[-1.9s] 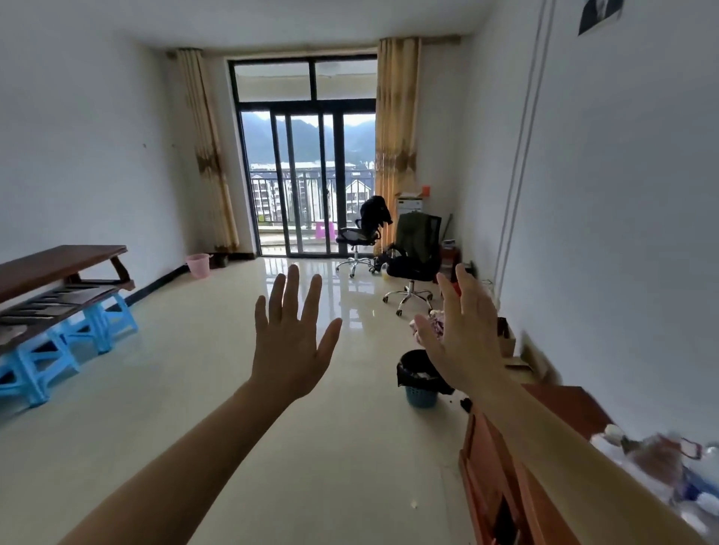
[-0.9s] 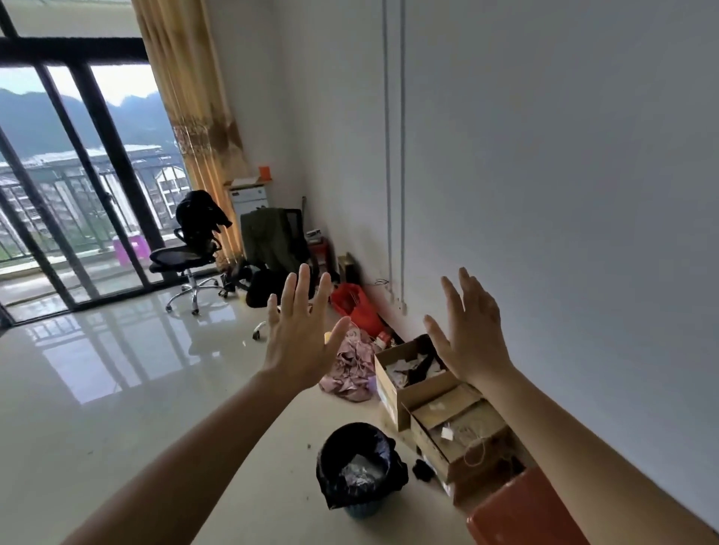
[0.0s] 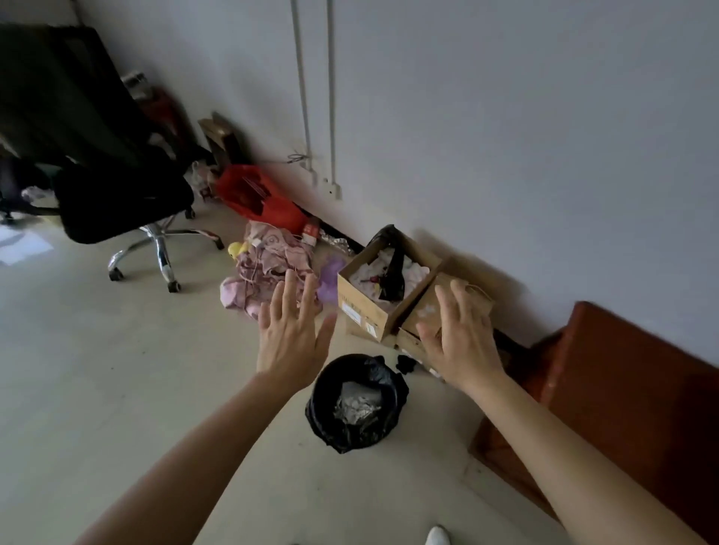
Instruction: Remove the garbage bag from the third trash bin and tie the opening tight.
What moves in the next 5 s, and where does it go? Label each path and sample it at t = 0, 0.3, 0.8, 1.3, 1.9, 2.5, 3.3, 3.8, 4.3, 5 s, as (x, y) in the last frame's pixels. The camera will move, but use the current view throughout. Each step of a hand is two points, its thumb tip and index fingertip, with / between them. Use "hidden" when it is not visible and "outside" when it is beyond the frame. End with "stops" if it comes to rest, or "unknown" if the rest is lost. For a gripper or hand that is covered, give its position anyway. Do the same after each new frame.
black garbage bag: (357, 402) (357, 402) (356, 403) (345, 388) (341, 382) (352, 396) (360, 383) (314, 403) (268, 422) (273, 425)
left hand: (332, 311)/(310, 275) (344, 376)/(326, 353) (319, 410)/(312, 413) (299, 395)/(298, 403) (316, 373)/(306, 351) (310, 370)/(300, 358) (327, 371)/(321, 363) unknown
right hand: (421, 320)/(441, 285) (405, 371)/(420, 351) (399, 391)/(412, 396) (379, 373)/(380, 372) (363, 369)/(368, 365) (380, 361)/(391, 351) (385, 370)/(387, 367) unknown

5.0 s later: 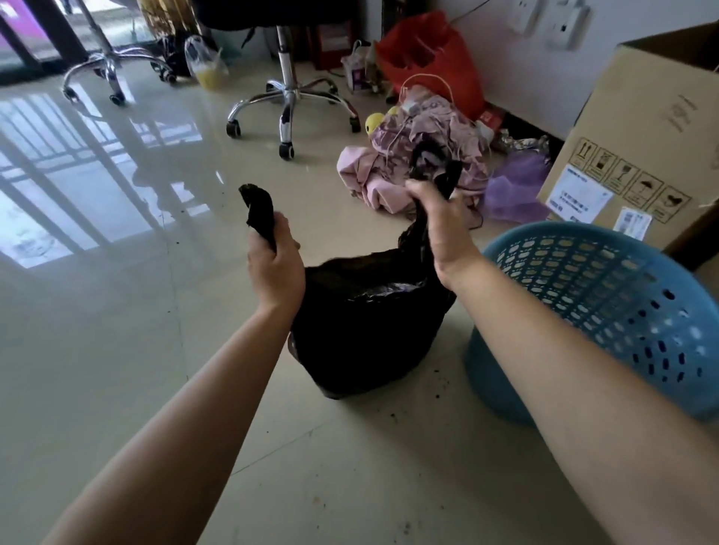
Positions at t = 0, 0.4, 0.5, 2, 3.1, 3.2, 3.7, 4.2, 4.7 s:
black garbage bag: (366, 320) (365, 328) (364, 322) (362, 371) (365, 392) (366, 390) (378, 389) (368, 373) (366, 379)
left hand: (275, 213)/(285, 227) (335, 274)/(308, 273) (329, 256)/(322, 260) (329, 305)/(333, 305) (373, 335)/(359, 339) (372, 315)/(360, 334) (352, 297)/(371, 331) (335, 291)/(341, 309) (327, 288)/(339, 307)
right hand: (404, 185)/(405, 203) (391, 261)/(400, 261) (394, 251)/(402, 267) (406, 280)/(394, 289) (393, 346)/(395, 338) (394, 354)/(388, 345) (399, 260)/(389, 267) (382, 349)/(390, 338) (400, 329)/(415, 339)

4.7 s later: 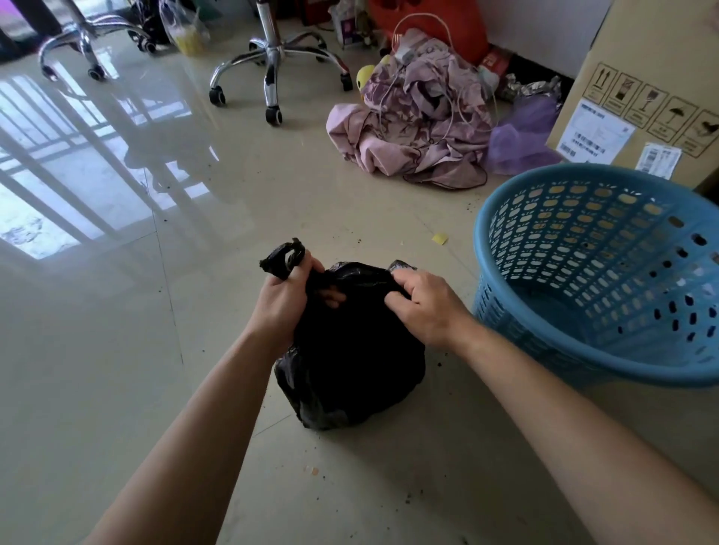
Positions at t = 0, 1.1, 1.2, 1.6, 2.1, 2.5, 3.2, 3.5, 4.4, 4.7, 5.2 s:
black garbage bag: (354, 348) (346, 338) (334, 344) (336, 351) (339, 341) (334, 325) (364, 380) (362, 374) (372, 370) (360, 350) (344, 331)
left hand: (308, 252)/(321, 273) (206, 303)/(223, 316) (187, 317)/(211, 328) (237, 250)/(258, 311) (297, 327)/(290, 323) (291, 230)/(318, 250) (339, 294)/(327, 310) (314, 289)/(302, 302) (348, 287)/(352, 310) (312, 263)/(340, 273) (303, 272)/(296, 294)
right hand: (390, 293)/(406, 304) (449, 272)/(445, 303) (437, 276)/(425, 309) (395, 247)/(403, 263) (373, 287)/(373, 289) (388, 269)/(373, 285) (360, 324)/(366, 327) (371, 329)/(370, 334) (366, 257)/(364, 271) (391, 266)/(386, 268) (393, 297)/(418, 318)

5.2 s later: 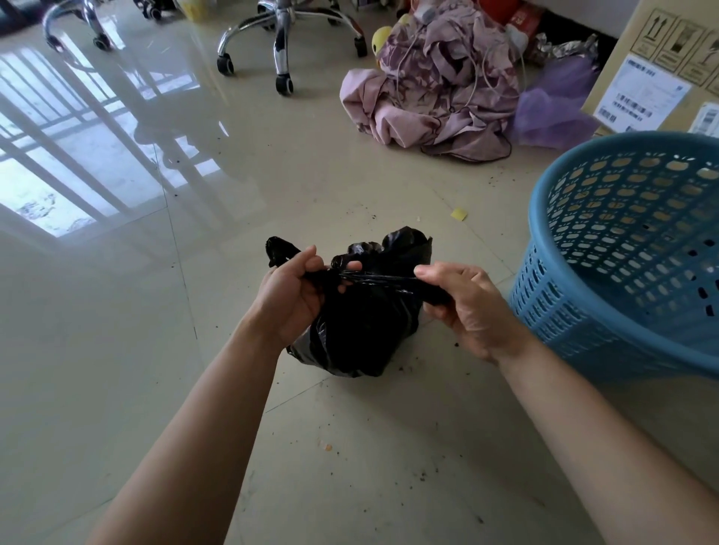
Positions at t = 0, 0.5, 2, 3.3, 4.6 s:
black garbage bag: (362, 309) (367, 315) (386, 316) (402, 332) (397, 362)
left hand: (318, 247)/(311, 270) (352, 294)/(311, 270) (363, 273)/(353, 275) (371, 301)/(372, 284) (360, 350)/(366, 352)
right hand: (414, 273)/(442, 296) (412, 287)/(389, 232) (397, 324)/(396, 297) (392, 294)/(385, 275) (438, 366)/(455, 337)

